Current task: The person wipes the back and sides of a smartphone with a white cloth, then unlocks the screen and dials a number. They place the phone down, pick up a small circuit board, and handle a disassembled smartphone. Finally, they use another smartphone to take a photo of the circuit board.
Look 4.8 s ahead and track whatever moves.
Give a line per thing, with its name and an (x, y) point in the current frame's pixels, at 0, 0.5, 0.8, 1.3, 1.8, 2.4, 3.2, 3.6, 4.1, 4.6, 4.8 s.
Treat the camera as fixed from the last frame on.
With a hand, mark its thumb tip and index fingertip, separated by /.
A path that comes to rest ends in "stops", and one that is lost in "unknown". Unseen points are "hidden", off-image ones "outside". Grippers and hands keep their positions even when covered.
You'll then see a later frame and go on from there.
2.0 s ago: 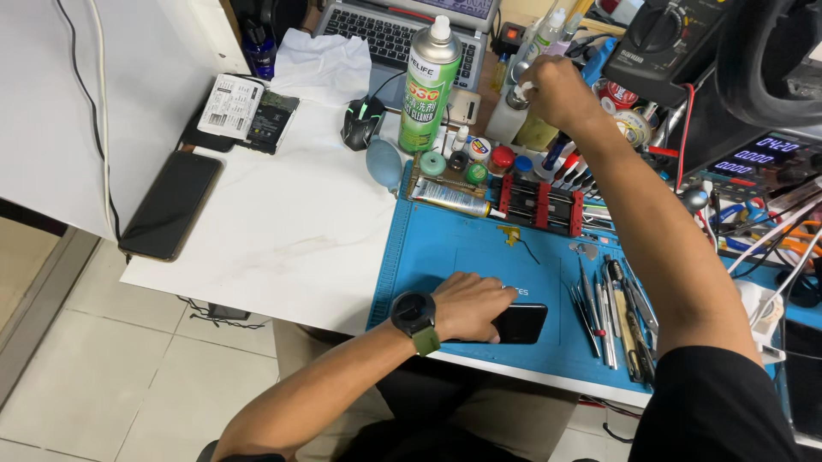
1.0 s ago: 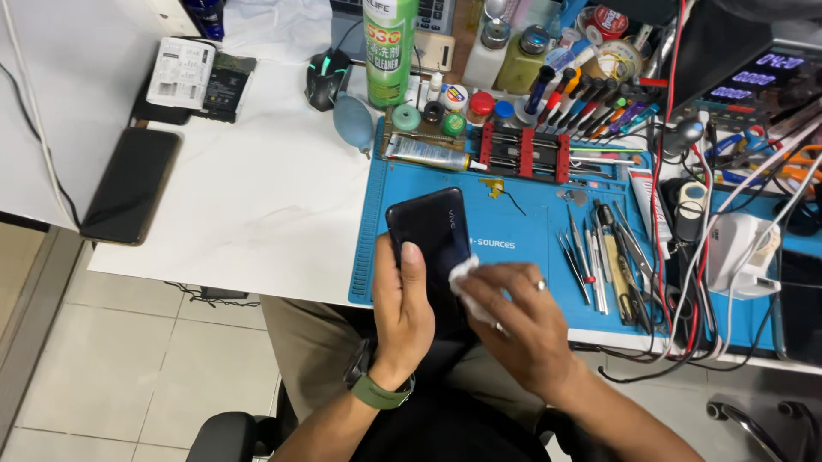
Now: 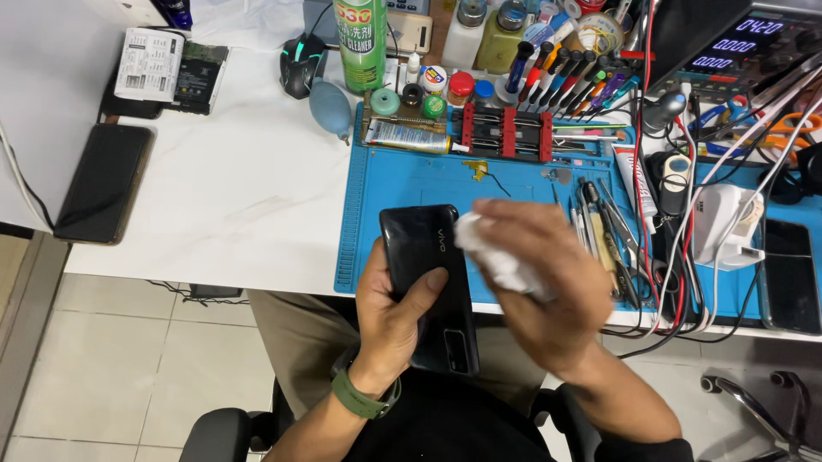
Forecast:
dark blue-grey Vivo smartphone: (430, 287) (431, 300) (432, 313) (420, 316) (399, 275) (419, 275) (483, 333) (483, 345) (458, 305) (431, 289) (456, 315)
crumpled white cloth: (498, 259) (475, 278) (487, 284) (472, 268) (463, 313) (490, 332) (528, 279) (499, 289) (516, 298) (487, 327) (522, 297)
left hand: (441, 277)/(424, 247) (414, 288)/(413, 272) (423, 298)/(424, 264) (427, 311)/(413, 264) (410, 267)/(391, 240) (427, 266)/(411, 249) (497, 343)/(465, 334) (504, 348)/(496, 304) (468, 299)/(453, 281) (445, 287)/(422, 268) (477, 320)/(460, 302)
right hand: (464, 263)/(485, 237) (445, 281)/(469, 260) (455, 284)/(480, 264) (438, 269)/(461, 242) (442, 313)/(450, 288) (470, 331)/(481, 314) (521, 289)/(490, 272) (490, 298)/(465, 282) (494, 288)/(518, 280) (463, 320)/(484, 307) (505, 286)/(516, 274)

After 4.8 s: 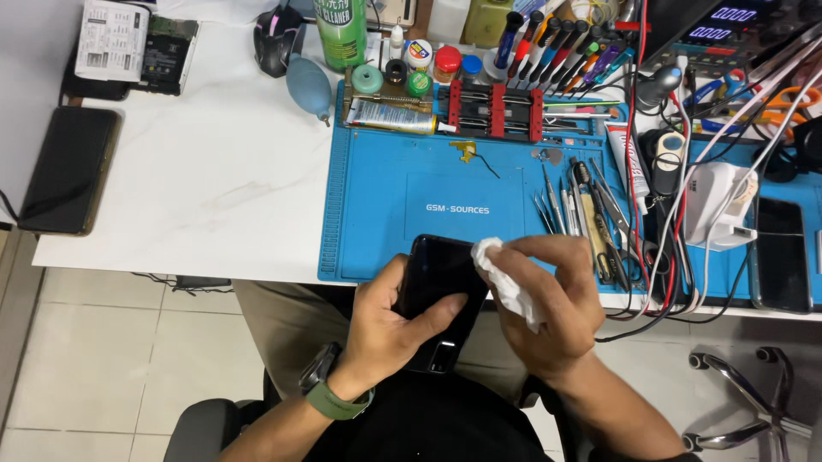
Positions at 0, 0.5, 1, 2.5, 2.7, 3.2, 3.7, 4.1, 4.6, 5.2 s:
dark blue-grey Vivo smartphone: (439, 302) (432, 240) (364, 223) (399, 263) (339, 240) (376, 258) (348, 248) (349, 247) (348, 243) (389, 260)
crumpled white cloth: (506, 282) (527, 200) (452, 271) (420, 232) (415, 284) (425, 284) (426, 300) (437, 326) (411, 287) (446, 302)
left hand: (461, 306)/(443, 288) (334, 197)/(412, 198) (367, 213)/(359, 211) (397, 253)/(399, 247) (330, 232)/(333, 223) (373, 249)/(372, 243) (339, 237)/(342, 221) (356, 240)/(347, 229) (356, 233)/(348, 223) (407, 257)/(394, 264)
right hand: (488, 271)/(499, 258) (503, 195)/(512, 188) (428, 266)/(427, 252) (426, 242)/(425, 225) (421, 298)/(421, 277) (429, 297)/(434, 283) (422, 311)/(432, 292) (434, 340)/(443, 318) (415, 295)/(417, 286) (441, 306)/(451, 299)

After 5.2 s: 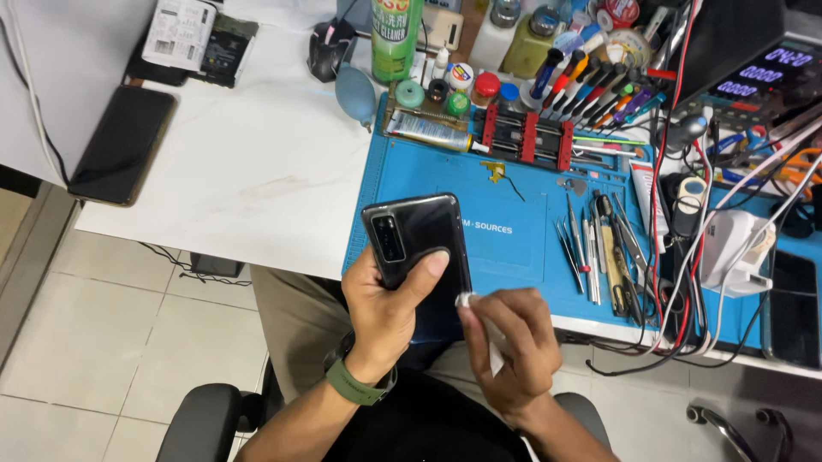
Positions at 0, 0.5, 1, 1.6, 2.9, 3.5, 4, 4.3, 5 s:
dark blue-grey Vivo smartphone: (421, 264) (478, 325) (455, 313) (457, 342) (435, 274) (407, 217) (420, 210) (458, 244) (438, 245)
crumpled white cloth: (473, 311) (522, 285) (569, 285) (450, 277) (490, 213) (442, 415) (456, 445) (522, 282) (427, 281)
left hand: (439, 263)/(425, 268) (506, 340)/(476, 334) (475, 316)/(468, 298) (483, 328)/(466, 325) (447, 257)/(443, 246) (411, 199)/(408, 188) (365, 188)/(440, 176) (419, 216)/(480, 196) (397, 218)/(457, 194)
right hand: (467, 314)/(479, 308) (520, 293)/(526, 283) (544, 299)/(540, 281) (460, 289)/(436, 300) (457, 222)/(466, 202) (423, 427)/(409, 433) outside (537, 307)/(539, 289) (437, 314)/(427, 298)

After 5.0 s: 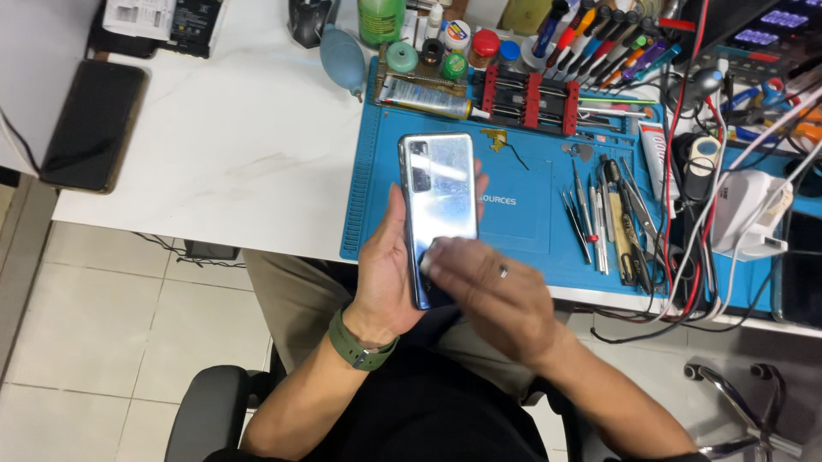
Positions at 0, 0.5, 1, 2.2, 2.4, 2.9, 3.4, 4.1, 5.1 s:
dark blue-grey Vivo smartphone: (441, 221) (427, 215) (466, 240) (416, 212) (411, 205) (460, 284) (473, 296) (441, 248) (416, 242)
crumpled white cloth: (430, 261) (423, 293) (464, 207) (432, 271) (436, 297) (532, 181) (451, 230) (503, 276) (425, 272)
left hand: (395, 194)/(458, 165) (383, 195)/(446, 164) (424, 217)/(489, 199) (347, 229)/(384, 156) (345, 224)/(380, 150) (473, 299)/(482, 231) (488, 316)/(501, 258) (419, 228)/(459, 205) (389, 217)/(433, 199)
right hand: (442, 294)/(431, 278) (452, 335)/(429, 312) (473, 243)/(462, 221) (415, 265)/(417, 254) (420, 291)/(420, 282) (522, 162)/(518, 147) (465, 245)/(445, 227) (505, 302)/(497, 291) (464, 295)/(426, 288)

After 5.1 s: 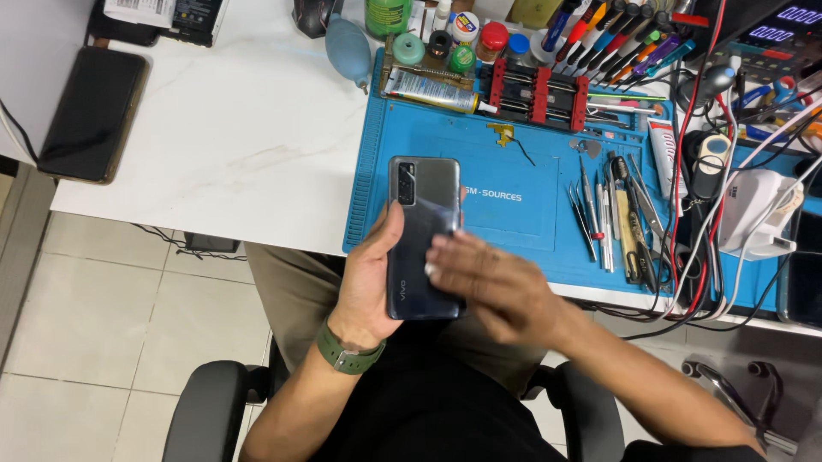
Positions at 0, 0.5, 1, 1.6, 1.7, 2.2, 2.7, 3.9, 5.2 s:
dark blue-grey Vivo smartphone: (425, 237) (420, 242) (430, 232) (429, 236) (400, 222) (422, 246) (471, 278) (484, 303) (457, 241)
crumpled white cloth: (433, 268) (441, 179) (487, 323) (493, 255) (487, 304) (497, 313) (555, 257) (531, 257) (480, 219)
left hand: (398, 211)/(443, 194) (392, 223)/(419, 193) (434, 222)/(427, 191) (434, 234)/(422, 213) (403, 220)/(392, 201) (454, 258)/(420, 219) (497, 296)/(478, 258) (510, 321)/(476, 307) (417, 268)/(448, 186)
right hand: (473, 292)/(434, 284) (466, 202)/(442, 198) (488, 335)/(500, 315) (492, 265)/(503, 242) (481, 308)/(493, 289) (486, 312)/(500, 297) (538, 257)/(545, 233) (513, 283)/(488, 256) (464, 194)/(483, 196)

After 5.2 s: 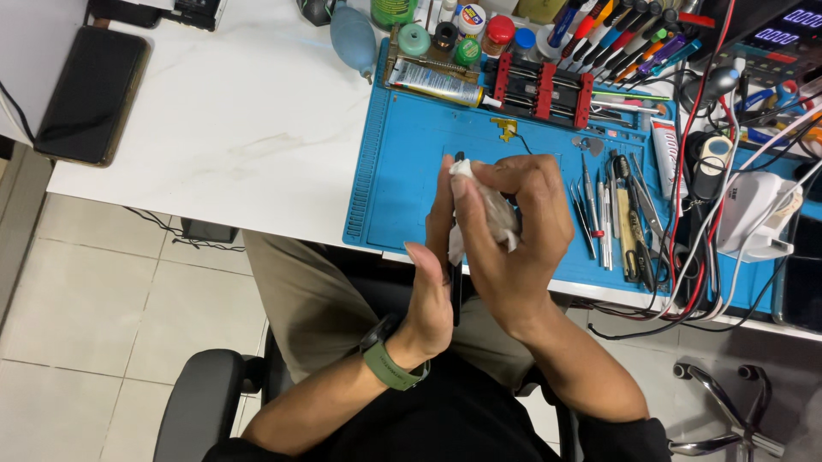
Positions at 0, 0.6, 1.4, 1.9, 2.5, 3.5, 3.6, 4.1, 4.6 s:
dark blue-grey Vivo smartphone: (457, 231) (408, 191) (393, 196) (407, 217) (477, 281) (350, 211) (300, 167) (431, 185) (466, 219)
crumpled white cloth: (480, 209) (457, 312) (470, 283) (544, 276) (587, 247) (643, 164) (674, 156) (731, 112) (731, 112)
left hand: (417, 257)/(448, 177) (335, 194)/(363, 122) (398, 176)/(369, 139) (421, 204)/(401, 193) (509, 286)/(500, 266) (342, 195)/(339, 171) (218, 142)/(342, 112) (382, 153)/(465, 137) (424, 188)/(507, 199)
right hand: (465, 184)/(484, 186) (440, 300)/(456, 288) (449, 278)/(468, 264) (511, 266)/(519, 251) (529, 240)/(540, 224) (626, 171)/(620, 155) (672, 162)/(660, 141) (586, 222)/(584, 194) (543, 259)/(554, 217)

